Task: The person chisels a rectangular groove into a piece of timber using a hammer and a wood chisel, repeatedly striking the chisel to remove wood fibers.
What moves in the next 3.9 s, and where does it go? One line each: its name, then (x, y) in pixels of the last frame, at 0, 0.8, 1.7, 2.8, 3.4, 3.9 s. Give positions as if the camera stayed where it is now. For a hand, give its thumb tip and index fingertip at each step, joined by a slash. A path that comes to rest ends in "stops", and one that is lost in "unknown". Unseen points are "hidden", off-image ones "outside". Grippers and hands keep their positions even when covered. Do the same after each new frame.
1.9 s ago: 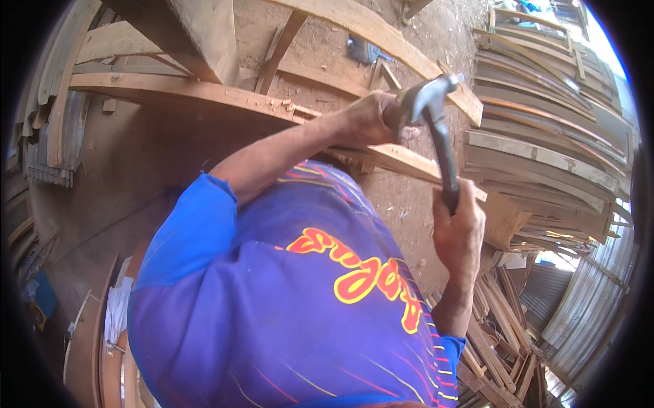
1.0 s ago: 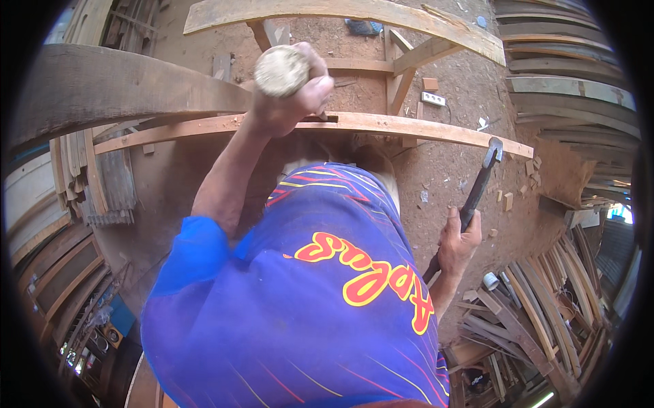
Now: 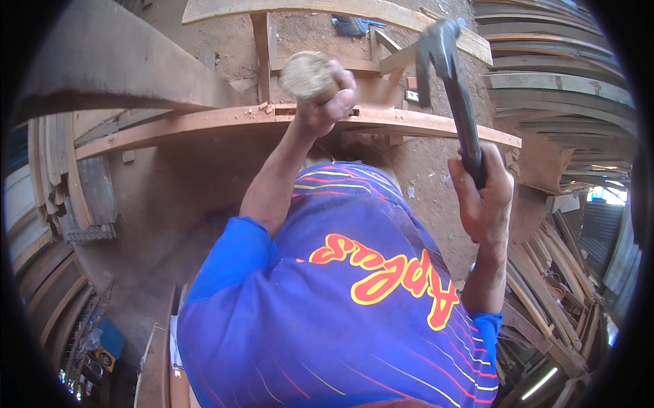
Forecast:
black claw hammer: (463, 117) (612, 195) (506, 130) (488, 161) (481, 181) (468, 187)
wood chisel with wooden handle: (319, 87) (359, 86) (349, 91) (405, 76) (391, 62) (341, 42)
left hand: (349, 92)/(343, 89) (394, 94)/(392, 83) (320, 94)/(304, 21) (425, 80)/(415, 79) (413, 71)/(402, 70) (373, 51)/(359, 51)

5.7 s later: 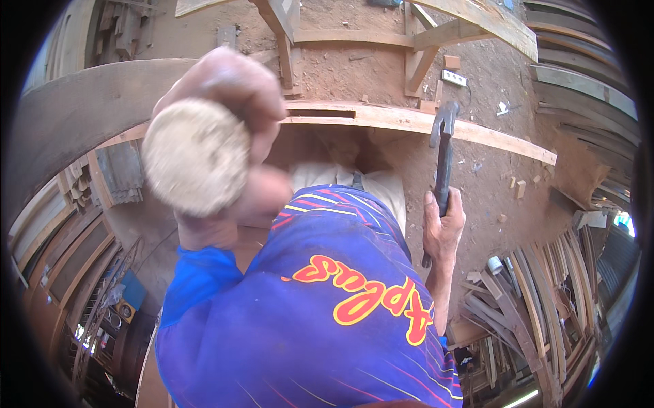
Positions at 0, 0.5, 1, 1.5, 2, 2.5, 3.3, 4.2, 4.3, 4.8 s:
black claw hammer: (442, 178) (443, 107) (484, 154) (478, 164) (517, 194) (505, 208) (459, 189) (445, 178) (456, 189) (449, 155)
wood chisel with wooden handle: (209, 148) (389, 218) (402, 167) (409, 128) (401, 118) (404, 119) (391, 117) (388, 119) (386, 118) (289, 137)
left hand: (299, 140)/(272, 99) (434, 238)/(424, 229) (449, 189)/(449, 178) (442, 146)/(441, 128) (427, 130)/(427, 115) (422, 130)/(423, 117) (411, 132)/(413, 116) (400, 133)/(408, 114) (398, 133)/(406, 114) (331, 146)/(326, 144)
right hand: (431, 195)/(436, 192) (437, 151)/(440, 132) (474, 166)/(472, 159) (477, 180)/(462, 163) (508, 182)/(501, 180) (500, 194)/(490, 199) (448, 192)/(446, 201) (427, 181)/(428, 190) (444, 187)/(441, 195) (439, 155)/(436, 162)

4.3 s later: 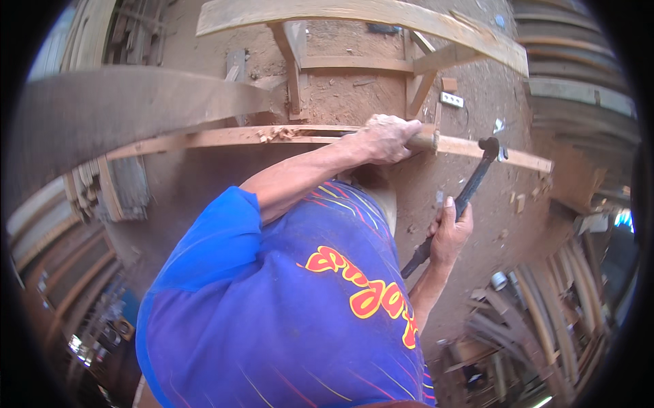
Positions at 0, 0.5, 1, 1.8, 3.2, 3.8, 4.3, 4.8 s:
black claw hammer: (462, 199) (453, 170) (460, 152) (458, 149) (433, 166) (447, 196) (423, 190) (442, 198)
wood chisel with wooden handle: (396, 138) (328, 148) (425, 169) (407, 169) (397, 134) (402, 132) stops
left hand: (408, 152)/(414, 134) (361, 158)/(357, 155) (462, 191)/(471, 176) (457, 202)/(467, 185) (421, 136)/(410, 136) (419, 151)/(418, 137) (421, 155)/(420, 142) (409, 141)/(402, 138)
right hand: (451, 197)/(448, 205) (445, 170)/(442, 177) (434, 178)/(443, 169) (435, 176)/(441, 171) (426, 172)/(423, 171) (445, 199)/(445, 195) (419, 194)/(423, 196) (428, 201)/(424, 204)

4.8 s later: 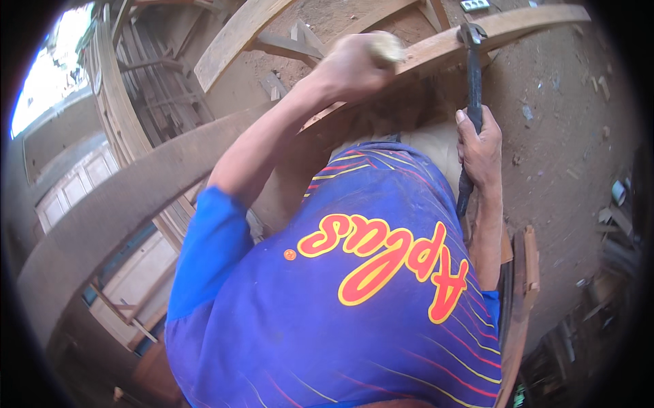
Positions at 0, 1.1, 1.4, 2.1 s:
wood chisel with wooden handle: (368, 61) (229, 87) (212, 104) (382, 60)
left hand: (383, 68)/(378, 69) (263, 65)/(246, 77) (246, 79)/(231, 91) (413, 53)/(410, 35)

